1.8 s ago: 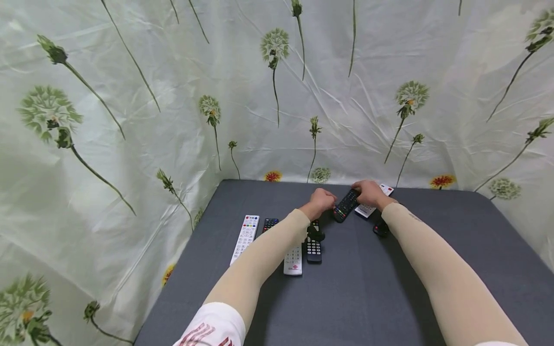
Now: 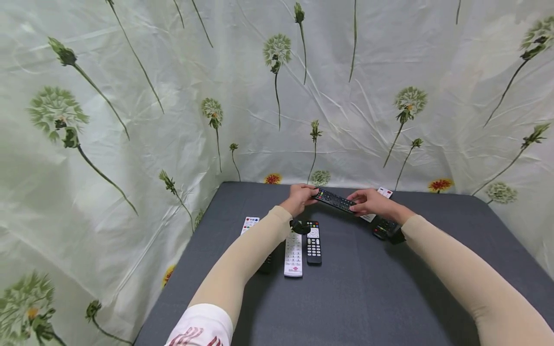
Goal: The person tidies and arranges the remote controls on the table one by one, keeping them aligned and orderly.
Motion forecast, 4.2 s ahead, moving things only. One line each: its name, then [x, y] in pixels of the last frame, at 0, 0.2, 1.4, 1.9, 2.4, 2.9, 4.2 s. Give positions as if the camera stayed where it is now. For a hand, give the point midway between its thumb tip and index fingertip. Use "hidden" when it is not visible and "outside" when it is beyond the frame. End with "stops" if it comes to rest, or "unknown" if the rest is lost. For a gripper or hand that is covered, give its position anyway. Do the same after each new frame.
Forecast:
black remote control: [335, 201] [336, 204] [337, 222] [336, 233] [333, 239] [332, 240] [332, 244]
left hand: [316, 190] [316, 190] [326, 199] [330, 207] [330, 213] [326, 218] [325, 221]
right hand: [347, 205] [347, 210] [343, 231] [340, 242] [335, 247] stops

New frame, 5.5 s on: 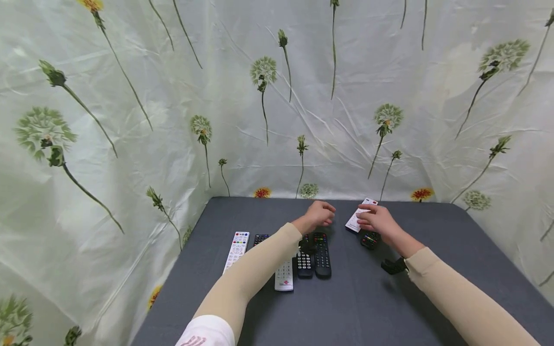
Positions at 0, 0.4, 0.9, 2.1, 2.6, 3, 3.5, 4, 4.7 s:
white remote control: [361, 214] [361, 214] [360, 215] [362, 208] [360, 204] [352, 204] [342, 215] [341, 229] [340, 244]
left hand: [333, 214] [340, 219] [342, 219] [351, 221] [349, 218] [343, 215] [335, 219] [332, 230] [329, 237]
right hand: [357, 211] [379, 198] [373, 207] [366, 213] [364, 209] [357, 209] [349, 217] [347, 231] [347, 246]

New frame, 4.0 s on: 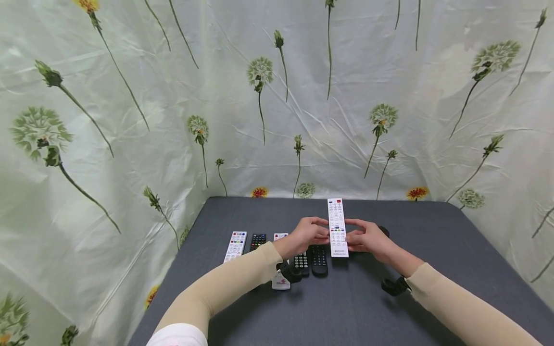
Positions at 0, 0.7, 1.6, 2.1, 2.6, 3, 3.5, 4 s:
white remote control: [338, 228] [337, 242] [338, 249] stops
left hand: [328, 229] [326, 236] [330, 242] [326, 237] [318, 241] [319, 253] [332, 242] [357, 241]
right hand: [344, 230] [343, 245] [345, 258] [344, 259] [353, 246] [368, 236] [376, 229] [385, 221]

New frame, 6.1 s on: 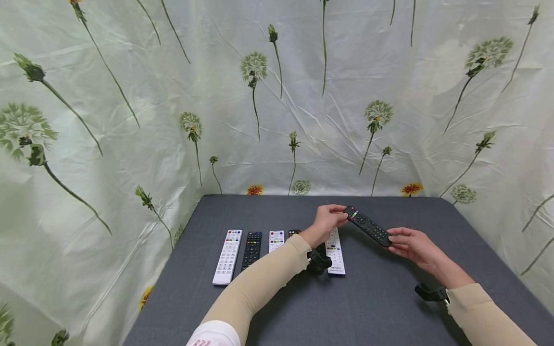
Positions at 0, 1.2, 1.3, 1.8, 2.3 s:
black remote with colored buttons: [369, 226] [356, 240] [355, 241] [354, 244] [351, 245]
right hand: [387, 236] [364, 255] [363, 255] [360, 256] [357, 255]

